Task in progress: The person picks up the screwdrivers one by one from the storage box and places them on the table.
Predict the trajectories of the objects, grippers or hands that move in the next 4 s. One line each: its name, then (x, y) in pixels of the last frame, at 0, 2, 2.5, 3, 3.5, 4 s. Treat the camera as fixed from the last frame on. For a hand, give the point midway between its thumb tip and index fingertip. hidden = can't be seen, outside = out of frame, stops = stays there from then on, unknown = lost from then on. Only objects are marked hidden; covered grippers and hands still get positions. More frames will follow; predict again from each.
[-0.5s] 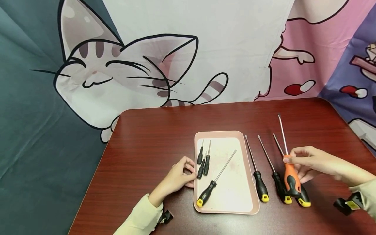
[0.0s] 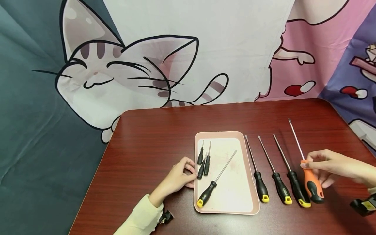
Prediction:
large orange-handled screwdriver: (306, 167) (312, 175) (312, 172) stops
left hand: (196, 172) (196, 172) (197, 172) (196, 170) (209, 182) (213, 194)
right hand: (308, 168) (316, 177) (311, 164) (282, 155) (255, 161) (247, 163)

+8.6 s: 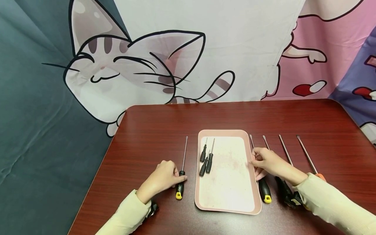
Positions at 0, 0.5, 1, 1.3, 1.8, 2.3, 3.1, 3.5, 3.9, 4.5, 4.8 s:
medium slim black screwdriver: (211, 155) (211, 155) (211, 155) (211, 155) (211, 155) (212, 155) (217, 156) (218, 158) (219, 159) (214, 152) (203, 147)
left hand: (181, 180) (187, 167) (203, 161) (207, 159) (210, 160) (211, 163) (215, 164) (213, 168) (213, 170) (210, 161) (199, 158)

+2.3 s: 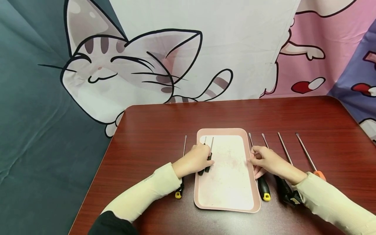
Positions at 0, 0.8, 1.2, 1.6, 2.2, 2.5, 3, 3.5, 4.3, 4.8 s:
medium slim black screwdriver: (210, 154) (216, 155) (217, 156) (217, 158) (212, 150) (201, 146) (182, 147) (170, 155) (166, 162) (166, 163)
left hand: (210, 162) (214, 163) (212, 167) (211, 169) (209, 160) (198, 157) (180, 158) (168, 165) (164, 173) (164, 174)

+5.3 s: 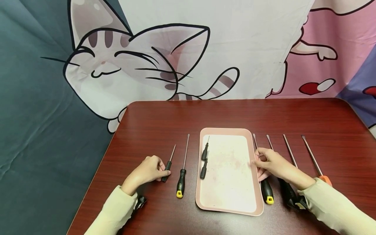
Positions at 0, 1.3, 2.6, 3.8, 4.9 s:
small black screwdriver: (205, 165) (205, 165) (207, 163) (214, 167) (208, 163)
left hand: (165, 174) (204, 161) (211, 173) (208, 174) (205, 168)

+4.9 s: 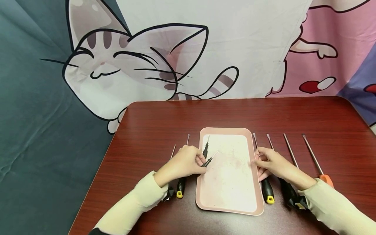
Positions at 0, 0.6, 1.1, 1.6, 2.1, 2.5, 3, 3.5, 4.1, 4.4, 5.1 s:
small black screwdriver: (207, 163) (183, 153) (163, 155) (157, 158) stops
left hand: (205, 168) (181, 160) (160, 162) (154, 165) (154, 166) (156, 164) (168, 155) (185, 153) (205, 150) (209, 152) (213, 156)

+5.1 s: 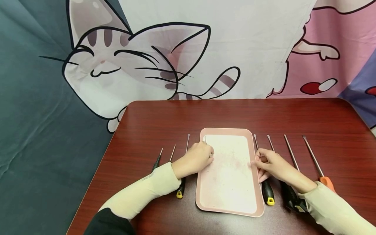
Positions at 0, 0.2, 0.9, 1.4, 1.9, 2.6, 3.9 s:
tiny black screwdriver: (207, 149) (209, 149) (217, 155) (218, 157) (218, 156) (207, 148) hidden
left hand: (213, 157) (213, 160) (211, 162) (208, 164) (211, 162) (202, 155) unknown

